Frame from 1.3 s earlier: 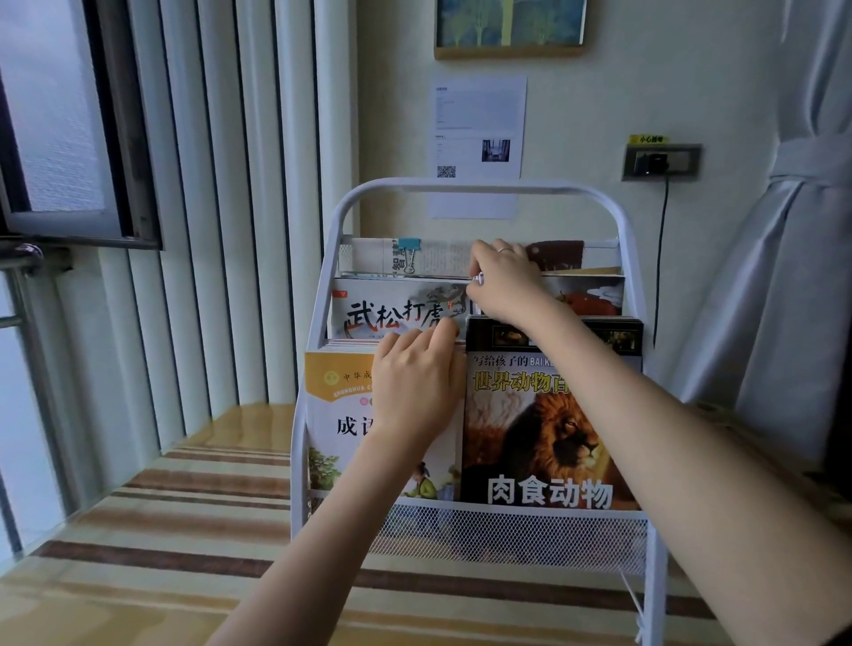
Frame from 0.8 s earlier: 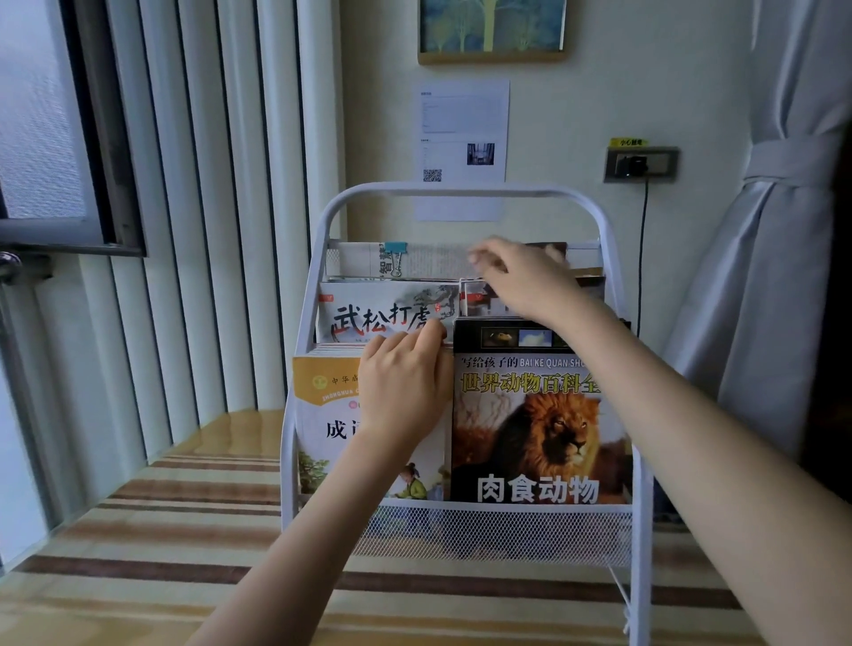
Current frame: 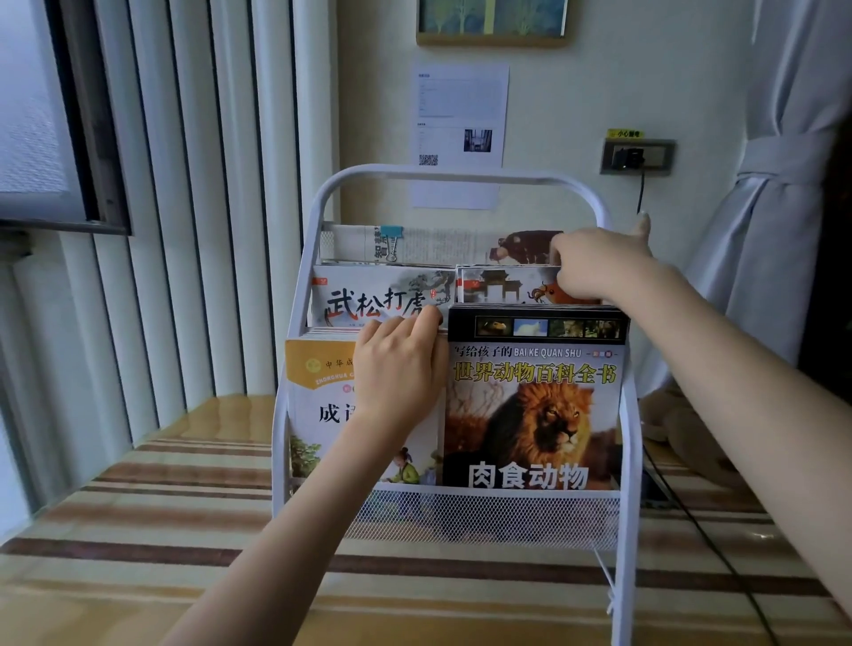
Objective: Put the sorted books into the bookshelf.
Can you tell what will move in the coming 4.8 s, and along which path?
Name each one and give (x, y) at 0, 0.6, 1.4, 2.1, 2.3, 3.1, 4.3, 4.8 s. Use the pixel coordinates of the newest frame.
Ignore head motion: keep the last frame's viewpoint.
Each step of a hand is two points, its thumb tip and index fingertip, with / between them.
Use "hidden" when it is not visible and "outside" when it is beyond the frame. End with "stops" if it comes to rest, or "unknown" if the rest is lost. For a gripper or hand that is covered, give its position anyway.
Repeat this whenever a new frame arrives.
left hand: (428, 324)/(424, 335) (398, 277)/(381, 246) (392, 280)/(389, 278) (452, 358)/(423, 336) (444, 352)/(431, 337) (429, 371)/(389, 312) (438, 303)/(432, 252) (438, 303)/(432, 251)
right hand: (565, 262)/(562, 267) (424, 294)/(441, 251) (460, 248)/(476, 275) (451, 286)/(434, 295) (452, 296)/(438, 294) (518, 343)/(540, 296) (448, 268)/(454, 268) (441, 270)/(462, 270)

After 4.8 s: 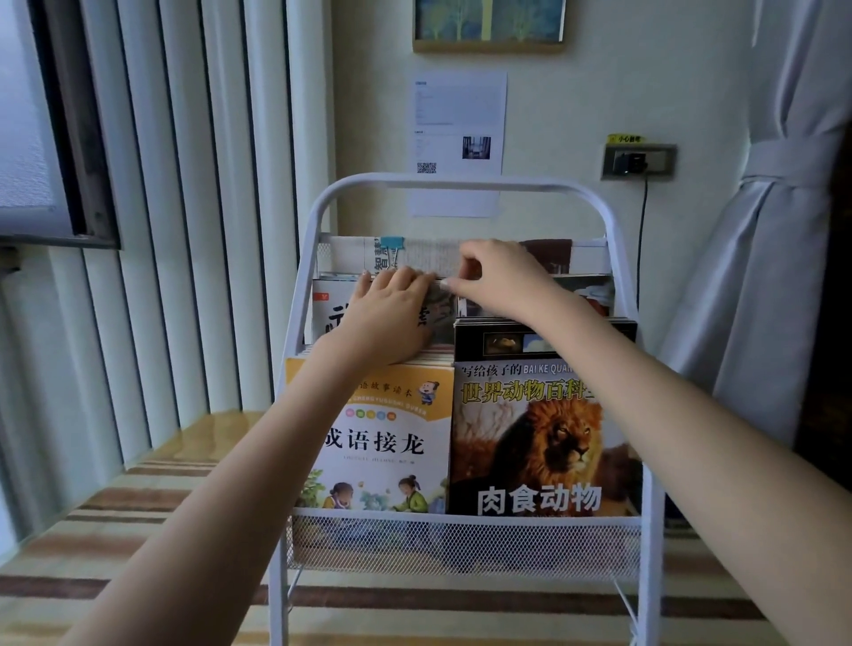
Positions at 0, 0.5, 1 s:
left hand: (442, 317)/(434, 262) (318, 281)/(326, 269) (291, 399)/(279, 455)
right hand: (444, 283)/(466, 282) (560, 283)/(553, 277) (632, 378)/(632, 437)

